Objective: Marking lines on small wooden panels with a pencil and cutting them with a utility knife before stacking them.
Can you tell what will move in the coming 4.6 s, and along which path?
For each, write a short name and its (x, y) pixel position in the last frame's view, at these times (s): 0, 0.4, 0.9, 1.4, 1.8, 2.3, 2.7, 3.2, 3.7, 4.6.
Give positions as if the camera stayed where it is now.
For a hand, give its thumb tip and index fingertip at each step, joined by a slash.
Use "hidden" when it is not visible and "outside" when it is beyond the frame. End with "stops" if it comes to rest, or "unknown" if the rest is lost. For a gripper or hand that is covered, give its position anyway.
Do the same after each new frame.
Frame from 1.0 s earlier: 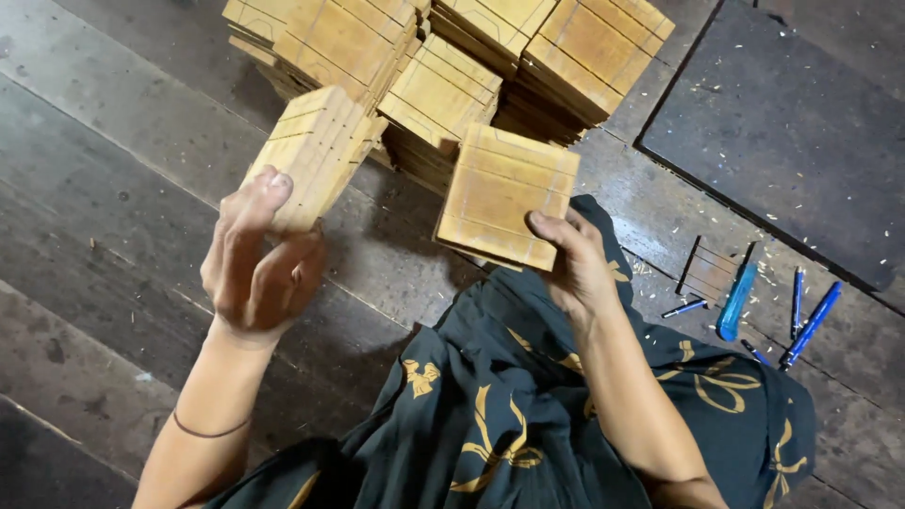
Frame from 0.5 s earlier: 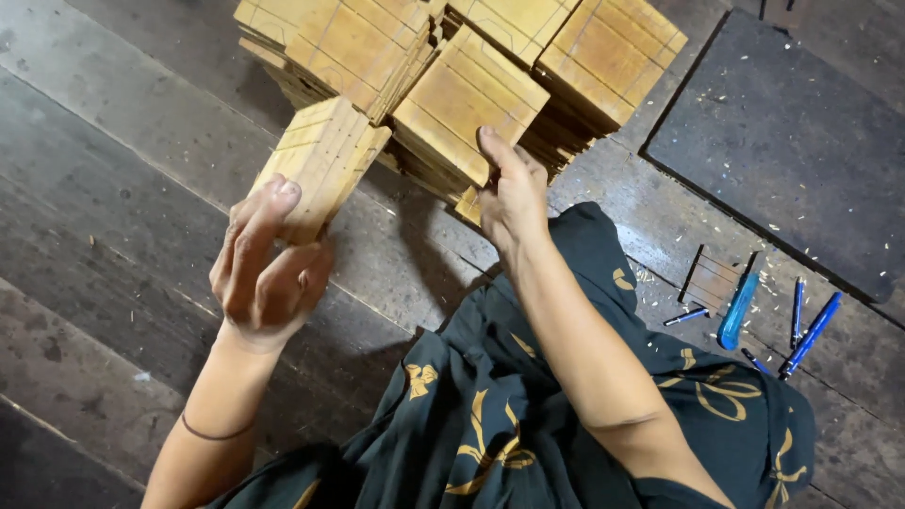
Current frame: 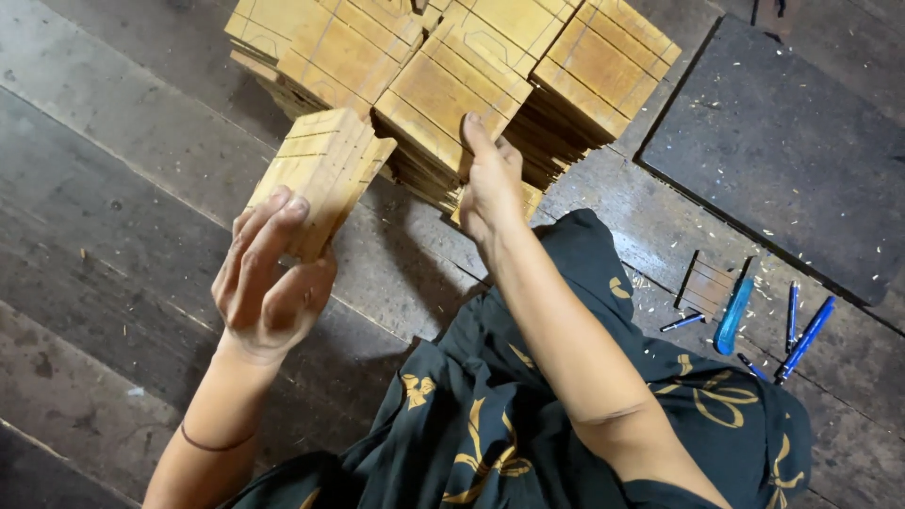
stack of orange-brown marked wooden panels: (451, 98) (460, 88) (494, 118) hidden hidden hidden hidden hidden hidden hidden
stack of pale yellow marked wooden panels: (320, 181) (340, 167) (408, 108) (449, 85) (461, 91) (463, 91) (458, 96) (430, 113) stops
short stack of golden wooden panels: (520, 202) (520, 202) (520, 202) (520, 202) (520, 202) (520, 202) (520, 202) (497, 209) (495, 213) (483, 237)
left hand: (320, 236)/(319, 269) (346, 229)/(346, 259) (423, 196)/(426, 201) (476, 150)/(470, 161) (497, 176)/(499, 172) (486, 163)/(498, 165) (491, 158)/(499, 160) (484, 250)/(457, 231) (492, 235)/(448, 213) (487, 261)/(455, 204)
right hand: (463, 109)/(486, 136) (470, 108)/(493, 130) (563, 198)/(557, 186) (631, 195)/(619, 182) (607, 202)/(599, 187) (511, 126)/(531, 95) (555, 128)/(541, 115) (509, 209)/(530, 208) (498, 212)/(518, 215) (482, 260)/(517, 239)

